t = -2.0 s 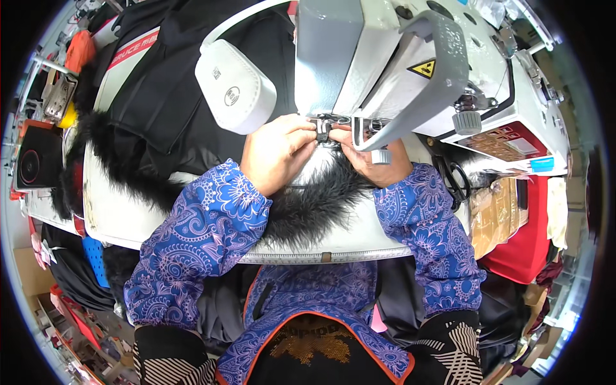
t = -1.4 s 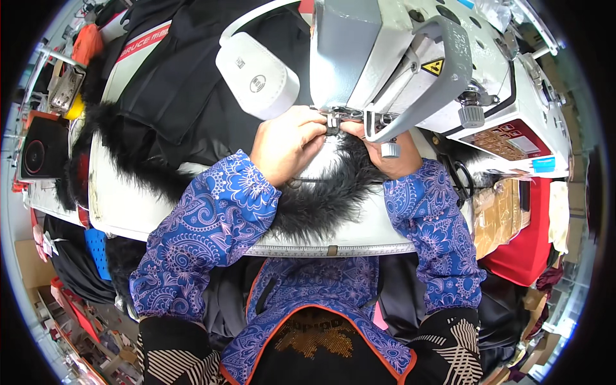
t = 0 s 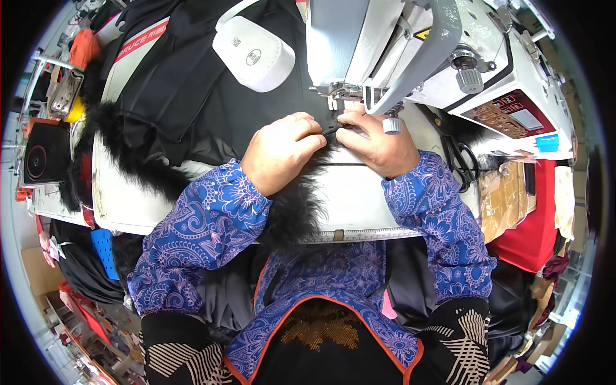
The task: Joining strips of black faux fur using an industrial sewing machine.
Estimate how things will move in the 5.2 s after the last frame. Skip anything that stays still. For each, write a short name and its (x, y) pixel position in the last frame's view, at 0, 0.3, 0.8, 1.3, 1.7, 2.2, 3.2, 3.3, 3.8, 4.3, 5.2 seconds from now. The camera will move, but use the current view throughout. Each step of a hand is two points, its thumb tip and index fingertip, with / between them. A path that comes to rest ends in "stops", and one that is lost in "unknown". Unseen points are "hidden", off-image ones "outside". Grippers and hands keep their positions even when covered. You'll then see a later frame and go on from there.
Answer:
black faux fur strip: (292, 212) (290, 212) (291, 211) (291, 210) (291, 207) (288, 189) (291, 187) (291, 188) (291, 183) (291, 183) (271, 178)
black fabric garment: (202, 91) (199, 90) (202, 91) (201, 92) (200, 91) (190, 78) (185, 81) (186, 82) (188, 79) (191, 78) (202, 87)
black-handled scissors: (456, 154) (456, 154) (456, 154) (456, 154) (456, 154) (456, 154) (456, 154) (456, 154) (456, 154) (456, 154) (421, 290)
left hand: (312, 147)/(323, 137) (312, 146)/(320, 134) (310, 143)/(316, 133) (310, 140)/(321, 132) (307, 145)/(321, 138) (304, 118)/(317, 113) (305, 114)/(322, 107) (304, 114)/(322, 106) (302, 113)/(318, 103) (296, 121)/(313, 105) (290, 114)/(285, 109)
right hand: (350, 142)/(339, 133) (343, 144)/(337, 131) (346, 141)/(340, 130) (350, 144)/(340, 134) (354, 148)/(345, 137) (353, 124)/(344, 115) (364, 120)/(345, 113) (364, 121)/(346, 113) (363, 106)/(350, 106) (396, 127)/(393, 112) (417, 312)/(424, 305)

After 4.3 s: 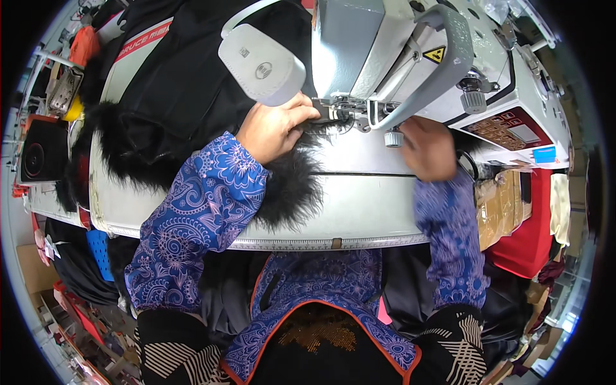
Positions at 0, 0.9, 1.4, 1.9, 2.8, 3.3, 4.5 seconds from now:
black faux fur strip: (291, 191) (271, 185) (262, 186) (285, 200) (289, 186) stops
black fabric garment: (193, 82) (204, 91) (213, 91) (217, 96) (196, 90) (185, 90) (189, 94)
black-handled scissors: (466, 164) (417, 295) (370, 315) (387, 318) hidden hidden hidden
left hand: (296, 128)/(315, 113) (291, 121)/(286, 116) (285, 135)/(284, 119) (291, 151)/(291, 132) (314, 136)/(327, 125) (311, 140)/(319, 129) (310, 145)/(326, 134)
right hand: (395, 136)/(393, 121) (413, 317)/(420, 310) (361, 322)/(370, 318) (398, 251)/(403, 243) (364, 138)/(357, 129) (354, 134)/(344, 127) (357, 141)/(351, 128)

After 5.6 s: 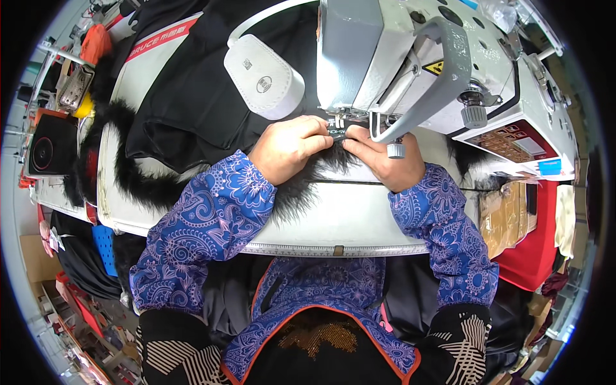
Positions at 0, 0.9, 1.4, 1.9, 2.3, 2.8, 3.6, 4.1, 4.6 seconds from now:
black faux fur strip: (295, 191) (296, 174) (298, 173) (296, 173) (296, 171) (295, 171) (329, 159) (337, 160) (340, 161)
left hand: (316, 147)/(329, 139) (309, 130)/(328, 125) (315, 130)/(332, 123) (312, 131)/(329, 124) (311, 128)/(331, 120) (314, 125)/(326, 115) (307, 151)/(323, 140) (321, 152)/(331, 141) (324, 154)/(328, 146)
right hand: (363, 152)/(352, 141) (354, 135)/(352, 122) (355, 135)/(355, 124) (356, 133)/(356, 121) (356, 132)/(355, 118) (357, 134)/(361, 126) (368, 157)/(350, 145) (357, 149)/(356, 135) (360, 145)/(354, 140)

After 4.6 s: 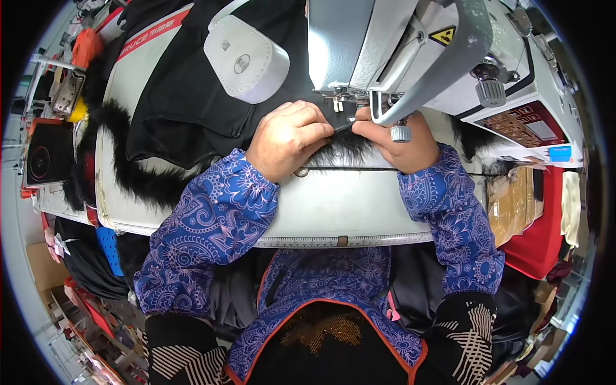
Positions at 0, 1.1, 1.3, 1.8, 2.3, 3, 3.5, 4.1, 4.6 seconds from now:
black faux fur strip: (341, 146) (334, 128) (336, 128) (336, 127) (335, 126) (338, 126) (337, 125) (331, 147) (334, 148)
black fabric garment: (193, 96) (194, 89) (192, 87) (192, 87) (194, 86) (192, 86) (195, 84) (201, 91) (201, 89)
left hand: (324, 140)/(327, 131) (319, 118)/(324, 109) (321, 117)/(326, 107) (320, 116)/(327, 106) (320, 114)/(324, 103) (319, 115)/(323, 104) (316, 112)/(320, 104) (318, 140)/(320, 132) (319, 144)/(321, 134)
right hand: (361, 129)/(355, 124) (353, 120)/(354, 111) (354, 120)/(355, 110) (357, 117)/(351, 108) (356, 119)/(354, 106) (355, 114)/(355, 100) (365, 121)/(363, 113) (365, 143)/(352, 132) (355, 138)/(354, 131)

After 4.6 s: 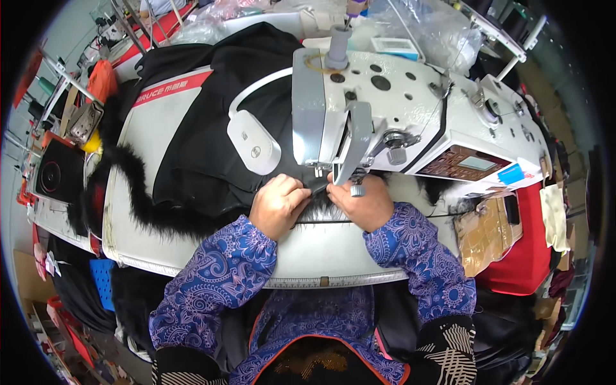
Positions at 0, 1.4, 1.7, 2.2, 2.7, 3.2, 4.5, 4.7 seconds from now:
black faux fur strip: (318, 204) (318, 187) (317, 188) (319, 186) (319, 185) (323, 197) stops
left hand: (305, 201)/(307, 193) (304, 177)/(308, 168) (307, 179)/(309, 172) (307, 178)/(309, 170) (303, 179)/(304, 171) (309, 192)/(310, 183) (302, 197)/(312, 186) (306, 193)/(311, 186)
right hand: (335, 195)/(334, 189) (335, 179)/(342, 168) (338, 182)/(346, 173) (335, 178)/(341, 167) (347, 183)/(347, 172) (340, 191)/(334, 183) (341, 193)/(332, 187) (346, 197)/(332, 193)

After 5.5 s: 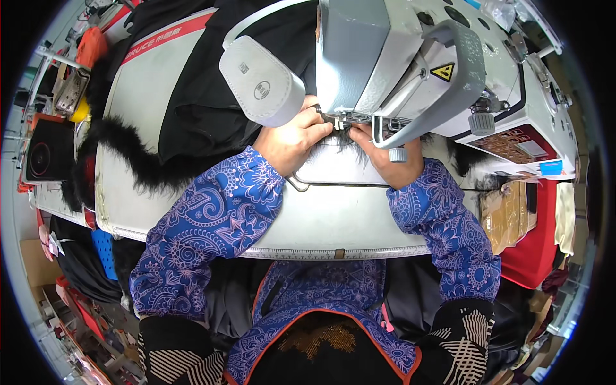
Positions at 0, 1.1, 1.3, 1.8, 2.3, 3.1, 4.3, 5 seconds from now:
black faux fur strip: (342, 142) (338, 139) (344, 155) (331, 147) (335, 161) (338, 144) (342, 147) (331, 153)
left hand: (315, 136)/(326, 128) (310, 129)/(320, 121) (324, 149)/(331, 140) (310, 142)/(315, 133) (306, 157)/(319, 146) (306, 136)/(322, 127) (305, 140)/(315, 128) (314, 144)/(324, 133)
right hand: (353, 135)/(356, 121) (372, 137)/(367, 129) (381, 153)/(369, 141) (360, 151)/(350, 139) (366, 147)/(356, 142) (357, 140)/(356, 128) (387, 152)/(369, 139) (360, 154)/(352, 144)

